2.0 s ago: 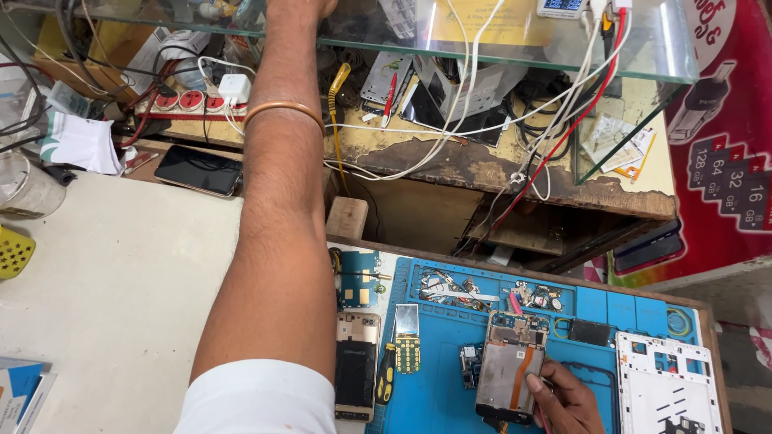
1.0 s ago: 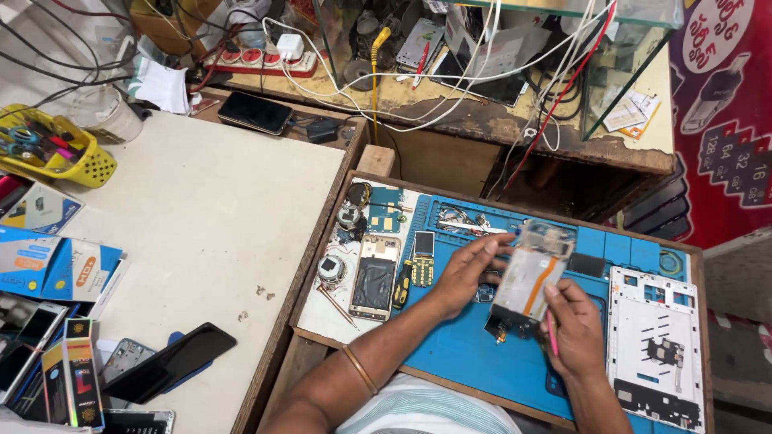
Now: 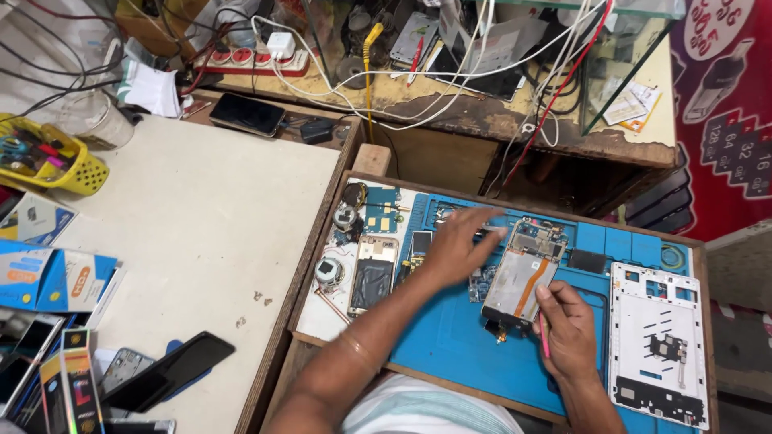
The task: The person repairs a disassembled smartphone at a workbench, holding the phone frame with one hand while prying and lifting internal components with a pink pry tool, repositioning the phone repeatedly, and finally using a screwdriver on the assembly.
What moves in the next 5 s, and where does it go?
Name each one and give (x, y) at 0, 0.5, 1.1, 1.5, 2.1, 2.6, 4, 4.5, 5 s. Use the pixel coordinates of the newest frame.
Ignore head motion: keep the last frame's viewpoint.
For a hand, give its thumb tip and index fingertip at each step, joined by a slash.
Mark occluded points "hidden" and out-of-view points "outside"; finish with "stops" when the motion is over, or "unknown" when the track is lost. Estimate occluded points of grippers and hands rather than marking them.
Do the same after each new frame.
opened smartphone frame with orange flex cable: (523, 272) (525, 274) (538, 273) (507, 252) (489, 242) (492, 247) (511, 263) (508, 262) (503, 261)
pink toothbrush: (544, 332) (546, 330) (560, 332) (568, 266) (511, 282) (529, 283) (576, 279) stops
left hand: (498, 232)/(497, 212) (491, 196)/(467, 210) (515, 259)/(522, 242) (486, 242)/(512, 236) (461, 227)/(503, 219) (467, 234)/(503, 224) (508, 285)/(498, 223) (503, 282)/(496, 221) (497, 281)/(492, 223)
right hand: (543, 290)/(533, 292) (546, 289)/(535, 291) (562, 285)/(551, 286) (557, 285)/(552, 270) (521, 302)/(524, 277) (535, 301)/(541, 280) (569, 302)/(565, 283) (561, 304)/(558, 281) (559, 301)/(561, 278)

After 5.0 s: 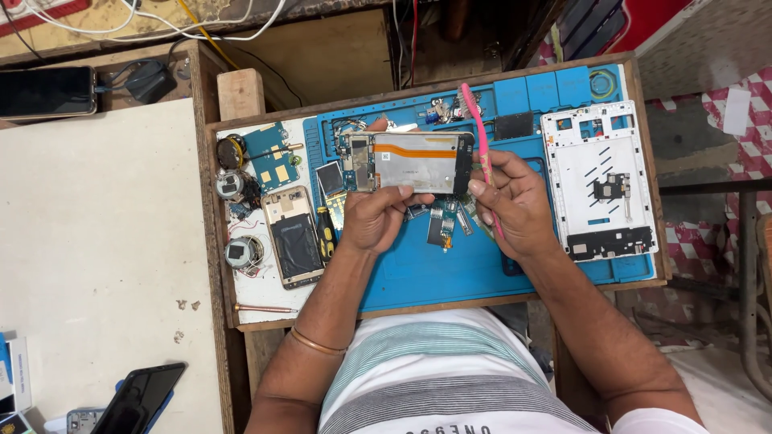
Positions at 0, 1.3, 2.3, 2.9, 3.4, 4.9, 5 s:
opened smartphone frame with orange flex cable: (408, 163) (387, 170) (406, 179) (432, 154) stops
pink toothbrush: (484, 153) (468, 152) (470, 148) (505, 130) (506, 126) (505, 126) (484, 129)
left hand: (406, 188)/(384, 122) (384, 171)/(372, 126) (399, 221)/(403, 127) (357, 147)/(388, 120) (363, 147)/(391, 120) (372, 137)/(386, 117) (373, 136)/(387, 118)
right hand: (476, 185)/(474, 157) (465, 188)/(462, 162) (425, 231)/(452, 158) (440, 205)/(480, 140) (445, 200)/(481, 137) (448, 190)/(473, 138) (458, 181)/(461, 151)

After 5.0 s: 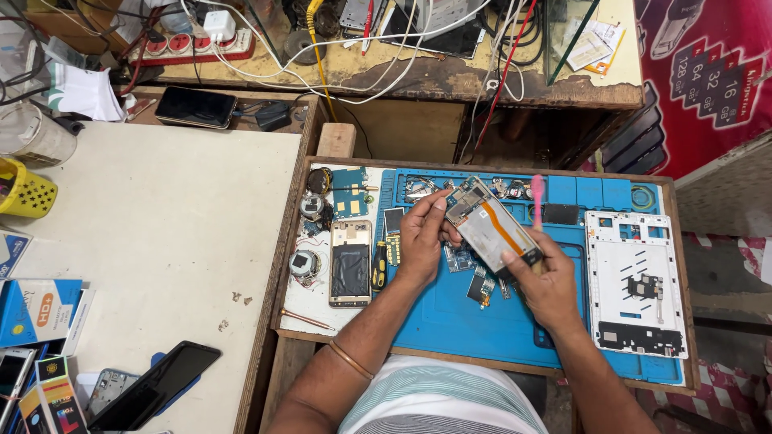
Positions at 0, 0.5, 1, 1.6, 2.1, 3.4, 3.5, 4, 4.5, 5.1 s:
pink toothbrush: (538, 217) (505, 207) (504, 206) (507, 215) (506, 217) (511, 215) (512, 216) (510, 215) (515, 212) (510, 208)
right hand: (508, 255)/(513, 232) (505, 257)/(490, 250) (505, 259)/(490, 250) (501, 261)/(489, 251) (499, 262)/(487, 258) (499, 258)/(488, 252) (499, 258)/(488, 253) (499, 259)/(488, 253) (504, 256)/(493, 246) (506, 254)/(494, 240)

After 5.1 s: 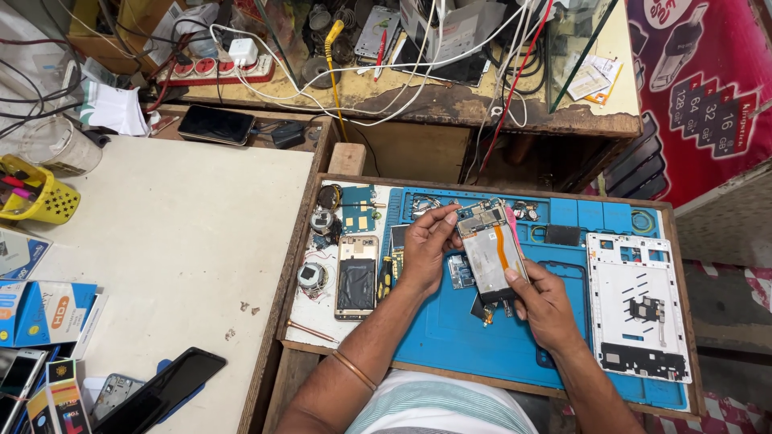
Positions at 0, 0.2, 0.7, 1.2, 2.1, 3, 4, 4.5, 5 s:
left hand: (454, 219)/(460, 208) (453, 218)/(459, 210) (457, 218)/(466, 209) (457, 216)/(472, 214) (458, 214)/(474, 215) (453, 212)/(464, 214) (453, 213)/(464, 214) (451, 211)/(469, 205) (454, 211)/(469, 217)
right hand: (510, 273)/(498, 260) (509, 274)/(498, 258) (510, 275)/(499, 258) (506, 279)/(496, 267) (499, 287)/(491, 281) (496, 288)/(490, 286) (496, 286)/(490, 285) (504, 280)/(495, 273) (504, 280)/(496, 270)

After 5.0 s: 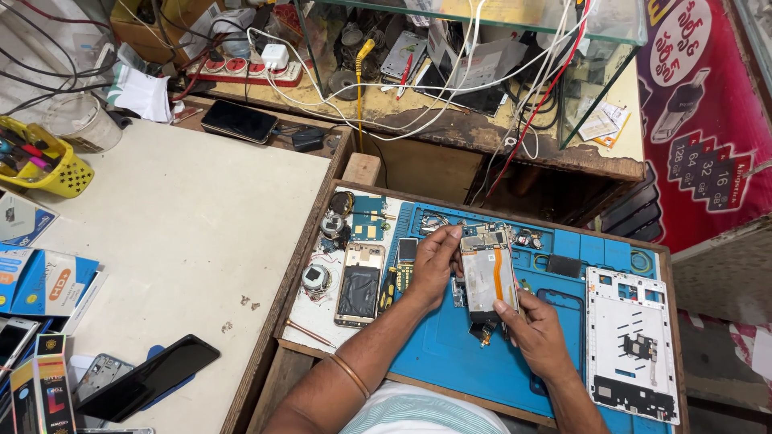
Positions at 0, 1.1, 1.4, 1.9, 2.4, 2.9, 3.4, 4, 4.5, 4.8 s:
right hand: (499, 305)/(492, 296) (494, 309)/(488, 305) (493, 310)/(487, 305) (491, 312)/(485, 309) (486, 316)/(480, 306) (487, 316)/(480, 306) (486, 316)/(479, 305) (494, 310)/(486, 303) (503, 306)/(493, 301) (492, 314)/(485, 310)

